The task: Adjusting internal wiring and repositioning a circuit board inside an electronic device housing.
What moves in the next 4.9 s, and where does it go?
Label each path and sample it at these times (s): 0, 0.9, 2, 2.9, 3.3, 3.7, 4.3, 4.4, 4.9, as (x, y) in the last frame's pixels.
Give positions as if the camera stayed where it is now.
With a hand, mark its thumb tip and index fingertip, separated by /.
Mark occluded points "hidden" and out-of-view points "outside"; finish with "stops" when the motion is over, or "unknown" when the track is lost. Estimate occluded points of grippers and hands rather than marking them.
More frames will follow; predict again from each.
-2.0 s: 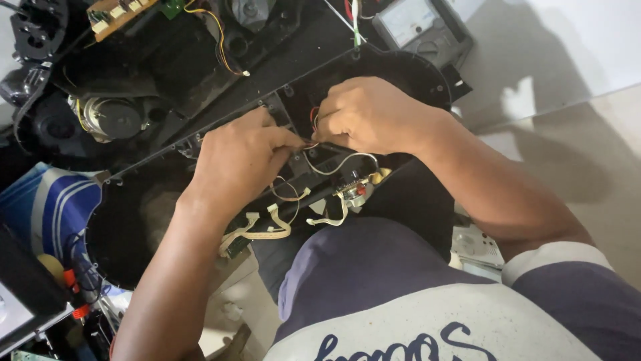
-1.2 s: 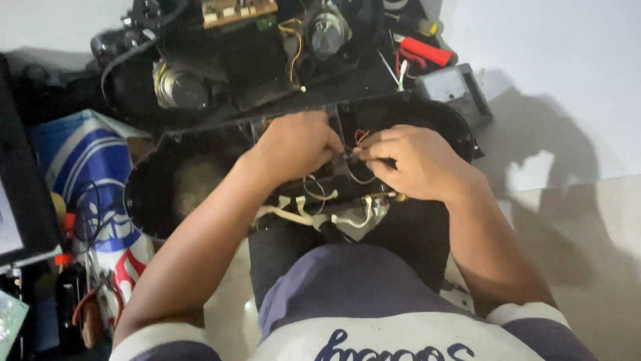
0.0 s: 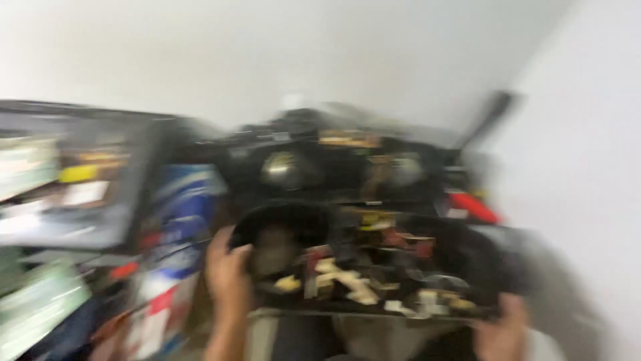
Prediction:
black plastic boombox rear housing with wires: (366, 261) (369, 268) (366, 260) (365, 267) (359, 268) (350, 268) (360, 251) stops
brown L-shaped circuit board: (349, 138) (349, 138) (349, 138) (349, 138) (349, 138) (349, 138) (349, 138) (380, 134) (397, 122)
left hand: (244, 249)/(240, 226) (243, 253)/(232, 225) (246, 252)/(236, 223) (244, 256)/(225, 222) (243, 252)/(239, 225) (257, 184)/(252, 157) (371, 143)/(376, 111) (371, 142)/(373, 113) (373, 131)/(382, 100)
right hand: (511, 302)/(502, 285) (515, 321)/(513, 287) (506, 311)/(510, 280) (507, 318)/(501, 282) (504, 320)/(493, 286) (502, 319)/(495, 290) (496, 309)/(506, 283) (492, 309)/(504, 285) (508, 313)/(512, 281)

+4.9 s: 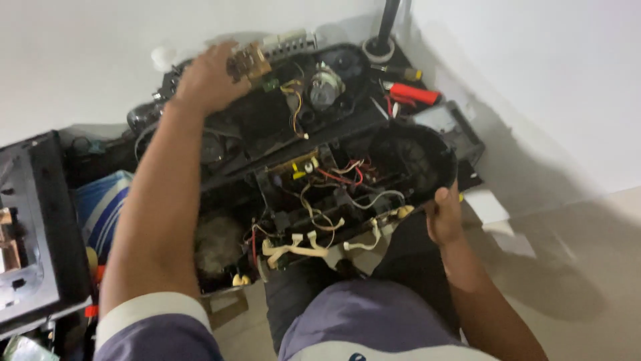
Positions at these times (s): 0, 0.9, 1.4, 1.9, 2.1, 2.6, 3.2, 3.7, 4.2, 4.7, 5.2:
black plastic boombox rear housing with wires: (312, 201) (317, 213) (321, 216) (311, 205) (311, 199) (301, 212) stops
brown L-shaped circuit board: (243, 65) (301, 212) (309, 210) (253, 205) (227, 210) (273, 210) (294, 220) (309, 199) (286, 225) (280, 236) (282, 228)
left hand: (244, 82)/(232, 42) (301, 252)/(307, 206) (311, 249)/(323, 234) (262, 253)/(225, 204) (260, 250)/(207, 204) (297, 238)/(281, 223) (291, 249)/(259, 236) (283, 292)/(271, 278) (285, 280)/(264, 259) (278, 274)/(260, 256) (273, 277)/(261, 256)
right hand: (440, 190)/(440, 156) (440, 205)/(432, 168) (444, 211)/(438, 171) (437, 193)/(438, 166) (447, 193)/(446, 172) (354, 283)/(360, 239) (339, 238)/(328, 192) (363, 216)/(345, 171) (335, 228)/(319, 193) (321, 233)/(308, 205) (341, 237)/(320, 212)

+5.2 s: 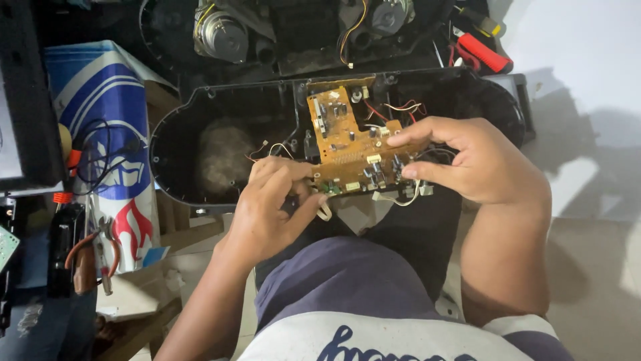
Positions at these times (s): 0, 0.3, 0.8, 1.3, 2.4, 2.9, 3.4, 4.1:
left hand: (318, 197)/(314, 170) (315, 194)/(314, 164) (318, 191)/(317, 176) (318, 188)/(319, 176) (322, 189)/(313, 163) (320, 179)/(317, 168) (320, 178)/(312, 167) (311, 196)/(305, 182)
right hand: (409, 177)/(395, 141) (407, 175)/(400, 140) (405, 172)/(399, 148) (400, 187)/(397, 146) (393, 187)/(412, 165) (393, 185)/(412, 164) (390, 183)/(411, 165) (393, 180)/(412, 163)

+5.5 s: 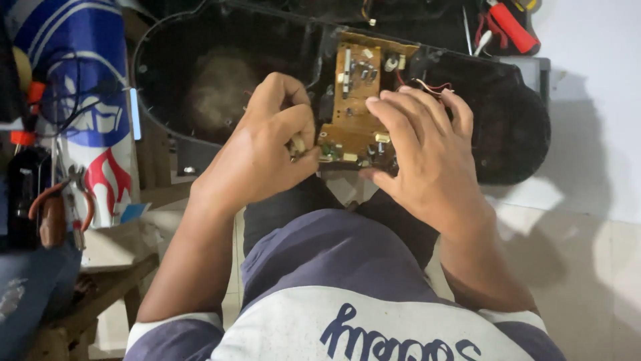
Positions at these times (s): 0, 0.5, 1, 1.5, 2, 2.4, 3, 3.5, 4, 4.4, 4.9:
brown L-shaped circuit board: (359, 115) (367, 99) (372, 95) (359, 99) (362, 100) (362, 103) (361, 103) (364, 100) (372, 94) (372, 95) (366, 96)
left hand: (310, 154)/(303, 148) (321, 184)/(311, 182) (343, 175)/(331, 125) (339, 182)/(335, 174) (324, 161)/(315, 127) (312, 141)/(307, 139) (307, 141)/(317, 108) (324, 136)/(325, 118) (328, 132)/(328, 119) (327, 131)/(327, 119) (323, 134)/(324, 124)
right hand: (371, 170)/(373, 103) (376, 145)/(382, 73) (375, 134)/(384, 61) (374, 143)/(368, 80) (369, 148)/(375, 96) (367, 150)/(375, 101) (363, 152)/(374, 100) (355, 159)/(378, 99) (366, 148)/(386, 95) (365, 150)/(387, 91) (364, 151)/(381, 95)

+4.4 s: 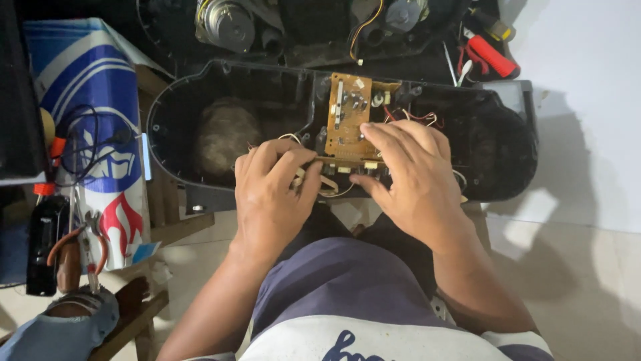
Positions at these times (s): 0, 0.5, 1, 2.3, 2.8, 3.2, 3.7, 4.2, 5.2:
left hand: (315, 167)/(313, 156) (312, 169)/(311, 160) (314, 169)/(309, 157) (321, 174)/(318, 164) (322, 177)/(318, 153) (326, 174)/(329, 153) (329, 176)/(332, 154) (365, 176)/(362, 121) (352, 179)/(359, 120)
right hand: (353, 179)/(365, 126) (352, 180)/(360, 129) (354, 179)/(359, 129) (406, 188)/(420, 174) (409, 186)/(412, 163) (401, 183)/(407, 157) (401, 182)/(407, 150) (404, 180)/(408, 146) (407, 186)/(420, 155)

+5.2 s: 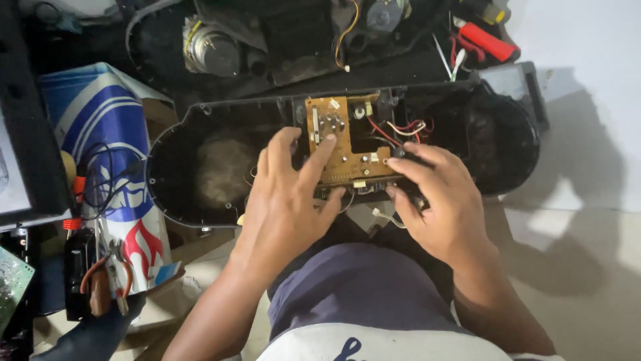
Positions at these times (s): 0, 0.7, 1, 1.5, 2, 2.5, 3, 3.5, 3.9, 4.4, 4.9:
brown L-shaped circuit board: (339, 150) (341, 150) (341, 150) (341, 150) (340, 156) (339, 157) (325, 156) (321, 154) (329, 159) (334, 168) (348, 163)
left hand: (336, 193)/(330, 138) (331, 190)/(329, 145) (331, 190)/(330, 146) (331, 191)/(327, 147) (324, 200)/(318, 155) (324, 202)/(309, 162) (312, 201)/(299, 164) (310, 198)/(297, 166) (316, 202)/(303, 162) (319, 213)/(311, 162) (338, 207)/(333, 157)
right hand: (394, 191)/(398, 161) (400, 182)/(407, 176) (399, 182)/(406, 178) (400, 184)/(408, 180) (395, 191)/(390, 170) (394, 191)/(391, 165) (336, 198)/(327, 172) (332, 194)/(320, 157) (358, 198)/(363, 151) (466, 252)/(465, 248) (345, 215)/(348, 205)

